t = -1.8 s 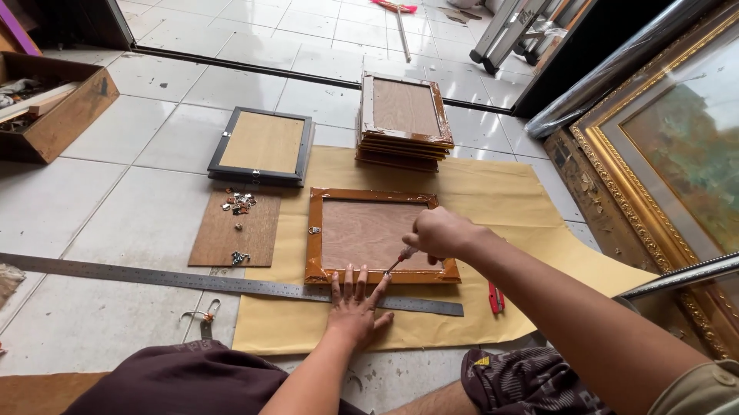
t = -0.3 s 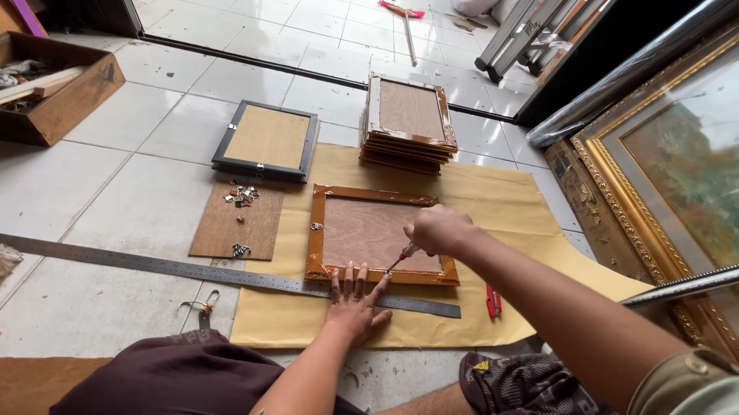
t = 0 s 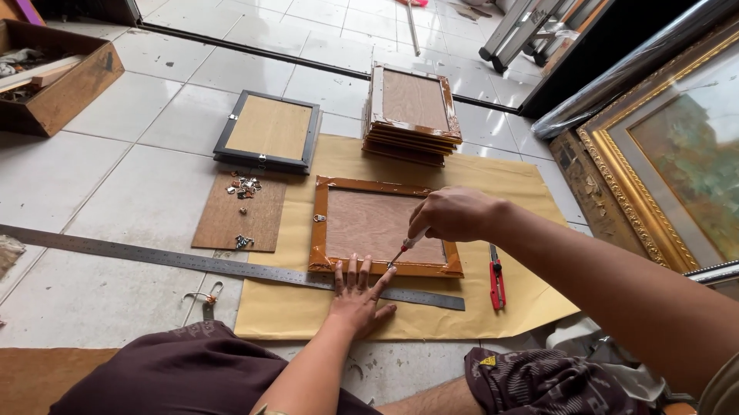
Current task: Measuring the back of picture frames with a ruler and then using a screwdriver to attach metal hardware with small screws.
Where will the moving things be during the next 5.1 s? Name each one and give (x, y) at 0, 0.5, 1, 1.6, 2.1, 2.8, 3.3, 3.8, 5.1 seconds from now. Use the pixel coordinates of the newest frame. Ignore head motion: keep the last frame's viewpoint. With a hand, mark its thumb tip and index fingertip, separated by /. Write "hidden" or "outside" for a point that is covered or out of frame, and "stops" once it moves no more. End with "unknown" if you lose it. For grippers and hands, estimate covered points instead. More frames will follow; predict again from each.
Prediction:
right hand: (429, 234)/(408, 241) (410, 238)/(418, 237) (408, 232)/(421, 247) (410, 234)/(404, 240) (429, 243)/(394, 244) (433, 245)/(407, 230) (419, 240)/(433, 247) (414, 247)/(412, 249) (428, 247)/(410, 252)

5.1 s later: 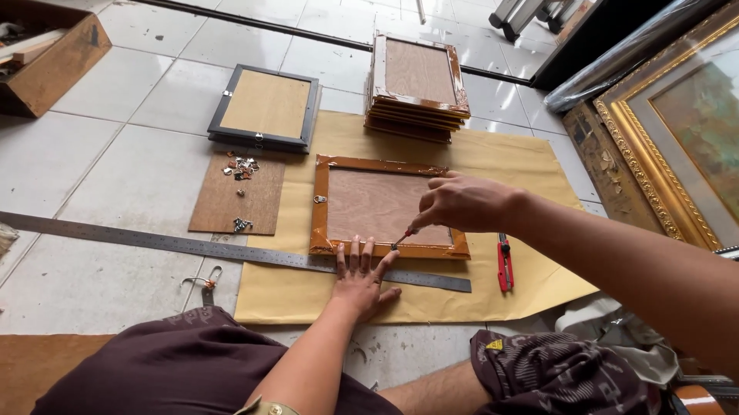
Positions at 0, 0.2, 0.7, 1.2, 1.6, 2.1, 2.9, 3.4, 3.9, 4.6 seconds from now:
right hand: (434, 222)/(415, 227) (413, 213)/(415, 214) (439, 221)/(417, 222) (418, 214)/(417, 202) (414, 219)/(411, 223) (429, 222)/(412, 230) (416, 230)/(411, 234) (429, 226)/(411, 222) (403, 221)/(410, 220) (406, 216)/(405, 217)

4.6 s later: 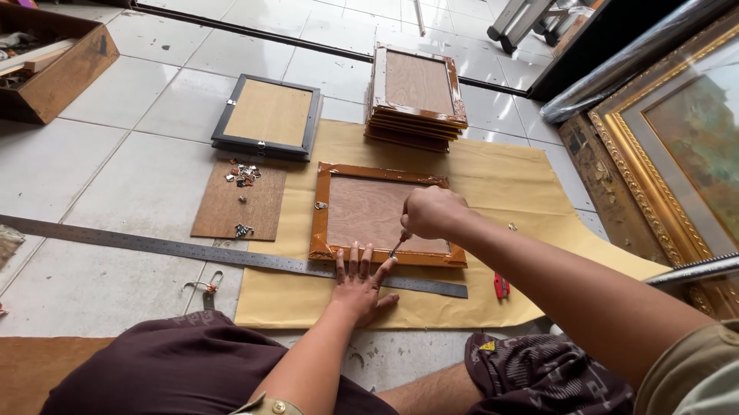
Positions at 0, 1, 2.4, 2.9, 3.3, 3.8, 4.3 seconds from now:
left hand: (397, 297)/(393, 260) (397, 299)/(392, 261) (397, 299)/(395, 260) (396, 299)/(394, 261) (394, 298)/(393, 263) (384, 288)/(393, 262) (378, 273)/(398, 267)
right hand: (406, 224)/(405, 226) (425, 233)/(405, 228) (421, 232)/(408, 221) (406, 230)/(406, 232) (417, 235)/(407, 241) (413, 233)/(408, 221) (415, 234)/(408, 239)

